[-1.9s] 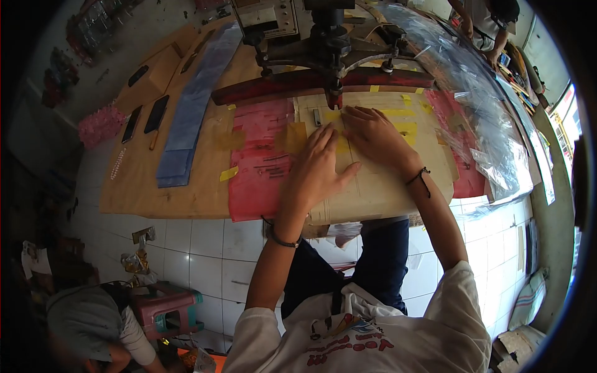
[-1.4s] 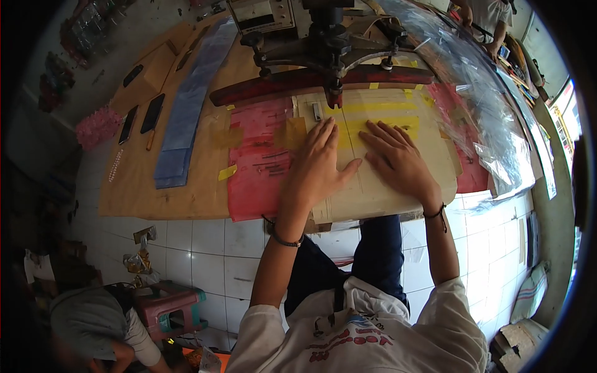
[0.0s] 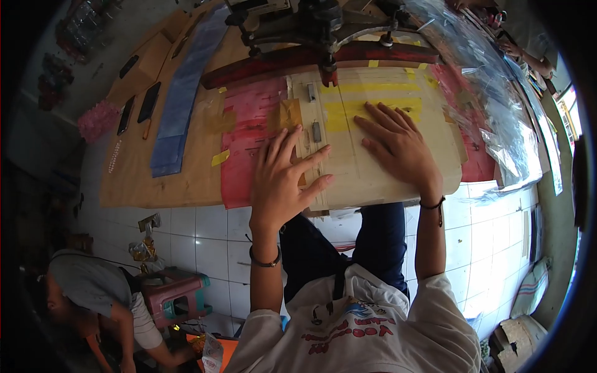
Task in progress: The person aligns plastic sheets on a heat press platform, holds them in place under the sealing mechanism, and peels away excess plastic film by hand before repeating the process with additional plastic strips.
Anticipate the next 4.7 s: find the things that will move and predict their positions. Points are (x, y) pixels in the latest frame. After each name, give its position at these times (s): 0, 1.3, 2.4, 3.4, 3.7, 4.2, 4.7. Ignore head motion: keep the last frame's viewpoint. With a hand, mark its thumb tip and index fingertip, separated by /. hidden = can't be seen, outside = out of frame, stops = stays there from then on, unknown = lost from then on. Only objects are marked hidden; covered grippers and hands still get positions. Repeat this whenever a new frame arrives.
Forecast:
clear plastic sheet: (354, 142) (354, 142) (358, 156) (355, 149) stops
left hand: (330, 176)/(326, 146) (331, 177)/(327, 148) (330, 200)/(319, 176) (322, 194)/(315, 177) unknown
right hand: (367, 139)/(360, 117) (368, 140)/(361, 117) (378, 191)/(391, 157) (374, 187)/(385, 165) stops

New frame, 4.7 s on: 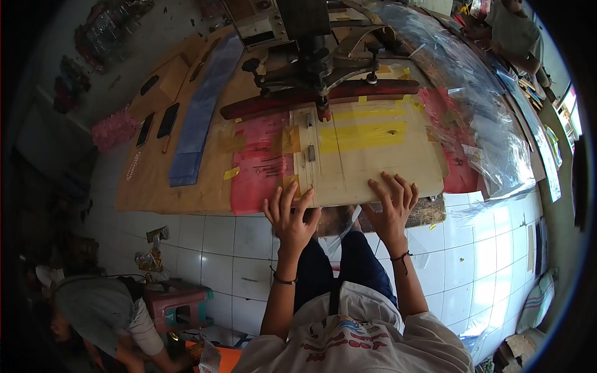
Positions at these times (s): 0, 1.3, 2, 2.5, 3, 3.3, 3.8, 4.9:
left hand: (316, 207)/(311, 191) (332, 212)/(324, 192) (332, 218)/(328, 201) (329, 216)/(327, 199) (329, 214)/(326, 199) (328, 213)/(324, 196) (330, 211)/(324, 193) (329, 206)/(322, 186)

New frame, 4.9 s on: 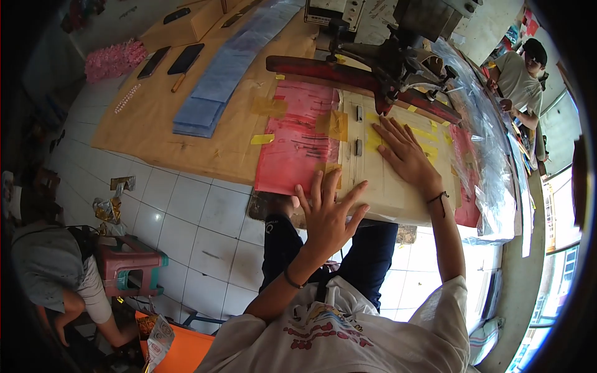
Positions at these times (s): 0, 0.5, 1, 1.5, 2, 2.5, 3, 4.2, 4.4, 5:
left hand: (365, 206)/(363, 184) (366, 209)/(363, 188) (364, 210)/(363, 191) (361, 209)/(361, 192) (360, 208)/(360, 193) (358, 210)/(359, 190) (353, 210)/(352, 189) (348, 207)/(339, 185) stops

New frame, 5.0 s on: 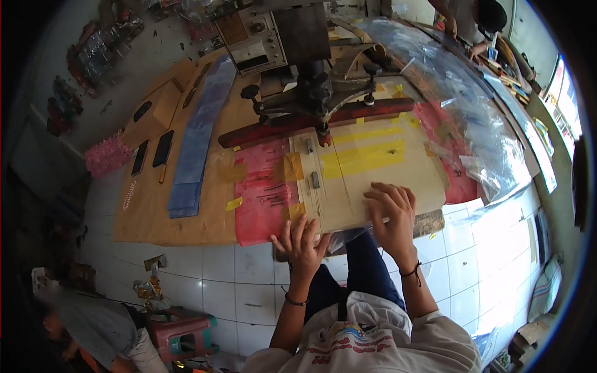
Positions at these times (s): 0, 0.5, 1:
left hand: (331, 234)/(313, 221) (333, 237)/(321, 222) (333, 240)/(328, 223)
right hand: (371, 207)/(370, 196) (335, 183)/(332, 157) (347, 200)/(347, 172)

